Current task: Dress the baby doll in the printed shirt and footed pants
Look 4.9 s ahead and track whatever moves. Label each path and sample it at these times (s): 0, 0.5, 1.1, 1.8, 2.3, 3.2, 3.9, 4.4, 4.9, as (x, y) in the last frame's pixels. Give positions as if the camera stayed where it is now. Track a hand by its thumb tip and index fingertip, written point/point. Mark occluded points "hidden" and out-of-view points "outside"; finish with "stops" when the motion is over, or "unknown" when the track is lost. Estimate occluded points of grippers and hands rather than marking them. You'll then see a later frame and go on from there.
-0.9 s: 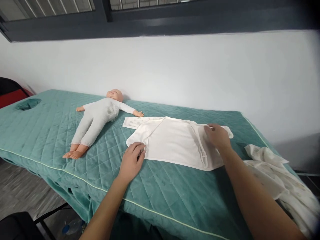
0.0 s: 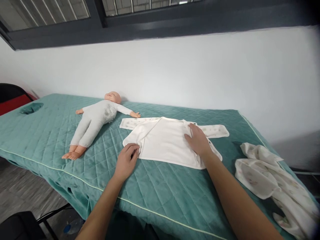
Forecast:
baby doll with white cloth body: (98, 115) (98, 115) (98, 115) (98, 115) (98, 115) (98, 115) (107, 112) (178, 129) (179, 133)
right hand: (186, 134)/(188, 125) (190, 129)/(191, 123) (175, 124)/(174, 122) (172, 124)/(174, 119) (172, 124)/(175, 119) (151, 121)/(154, 115) (111, 94)/(114, 91) (179, 100)/(186, 95) (182, 108)/(186, 105)

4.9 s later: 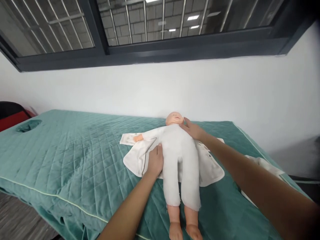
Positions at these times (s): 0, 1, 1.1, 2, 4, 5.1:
baby doll with white cloth body: (179, 148) (183, 144) (183, 144) (186, 145) (169, 152) (169, 152)
white printed baby shirt: (147, 155) (154, 157) (154, 157) (154, 157) (154, 144) (157, 150)
left hand: (161, 143)/(166, 149) (140, 140)/(141, 142) (139, 140)/(140, 142) (144, 142)/(145, 143) (185, 143)/(182, 146) (165, 127)/(166, 125)
right hand: (179, 123)/(184, 119) (153, 135)/(154, 130) (151, 136)/(153, 130) (152, 138)/(156, 135) unknown

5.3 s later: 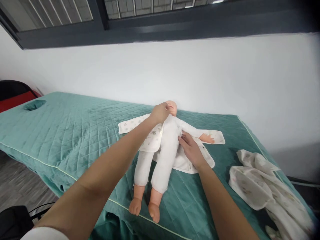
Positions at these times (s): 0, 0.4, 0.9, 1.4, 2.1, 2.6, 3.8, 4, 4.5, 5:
baby doll with white cloth body: (164, 137) (164, 139) (161, 135) (159, 137) (157, 136) (156, 136) (157, 138) stops
white printed baby shirt: (153, 137) (180, 151) (180, 151) (179, 149) (188, 143) (188, 146) (170, 133) (169, 134) stops
left hand: (167, 111)/(169, 110) (182, 120)/(185, 120) (189, 128)/(195, 125) (183, 124)/(189, 121) (178, 125)/(182, 124) (181, 128)/(183, 126) (165, 111)/(169, 111) (161, 111)/(164, 111) (163, 113)/(167, 111) (161, 122)/(162, 116)
right hand: (178, 137)/(176, 132) (177, 137)/(176, 133) (173, 143)/(175, 129) (193, 139)/(199, 141) (236, 130)/(237, 138) (236, 131)/(229, 132) (188, 155)/(178, 144) (191, 142)/(186, 138) (184, 141)/(184, 135) (208, 143)/(212, 139)

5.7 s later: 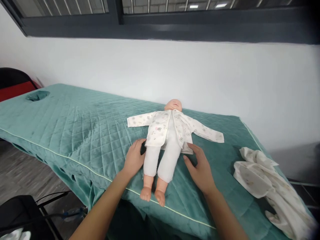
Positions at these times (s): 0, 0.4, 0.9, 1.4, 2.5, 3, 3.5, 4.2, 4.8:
baby doll with white cloth body: (169, 133) (169, 133) (169, 133) (169, 133) (169, 133) (175, 126) stops
white printed baby shirt: (167, 129) (169, 128) (169, 129) (169, 131) (171, 132) (175, 123) (174, 124) (178, 119) (178, 123)
left hand: (145, 150)/(148, 140) (151, 147)/(153, 138) (149, 146)/(151, 144) (146, 146)/(146, 147) (149, 128)/(152, 129) (163, 115)/(163, 115) (148, 116)/(147, 115) (168, 139)/(171, 127) (144, 123)/(144, 125)
right hand: (185, 155)/(187, 145) (187, 143)/(185, 140) (176, 149)/(170, 145) (188, 152)/(190, 148) (197, 137)/(195, 135) (191, 120)/(188, 117) unknown

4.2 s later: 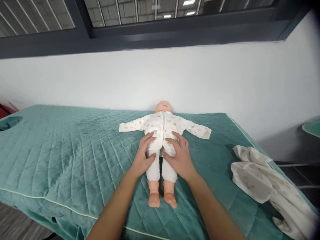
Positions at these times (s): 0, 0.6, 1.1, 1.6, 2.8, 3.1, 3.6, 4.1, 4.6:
white printed baby shirt: (163, 129) (167, 140) hidden hidden hidden hidden hidden hidden hidden
white printed footed pants: (267, 183) (267, 183) (267, 183) hidden (147, 184) (120, 215) outside (143, 190) (144, 182)
left hand: (157, 153)/(158, 139) (130, 139)/(130, 140) (133, 149)/(132, 153) (135, 158)/(135, 168) unknown
right hand: (165, 151)/(165, 140) (200, 141)/(201, 143) (217, 173)/(219, 170) unknown

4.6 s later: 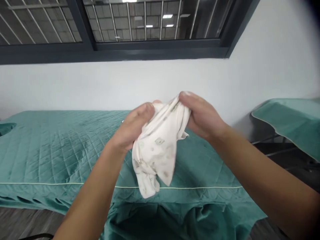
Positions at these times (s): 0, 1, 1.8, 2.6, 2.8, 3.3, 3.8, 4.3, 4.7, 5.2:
white printed footed pants: (158, 143) (176, 158) (181, 160) (164, 162) (175, 157) (162, 162) (167, 172) (170, 171) (170, 161) (160, 154)
left hand: (159, 109)/(162, 113) (161, 127)/(164, 124) (169, 176)/(177, 148) (174, 137)/(174, 130) (174, 155)/(177, 142) (169, 143)/(168, 139) (172, 155)/(170, 155) (175, 158)/(174, 154) (172, 153)/(171, 150) (160, 135)/(164, 133)
right hand: (178, 95)/(172, 107) (186, 109)/(164, 125) (189, 131)/(174, 127) (171, 142)/(163, 137) (181, 127)/(172, 120) (169, 149)/(164, 147) (175, 161)/(171, 157) (176, 159)/(174, 156) (176, 152)/(176, 145) (173, 138)/(172, 136)

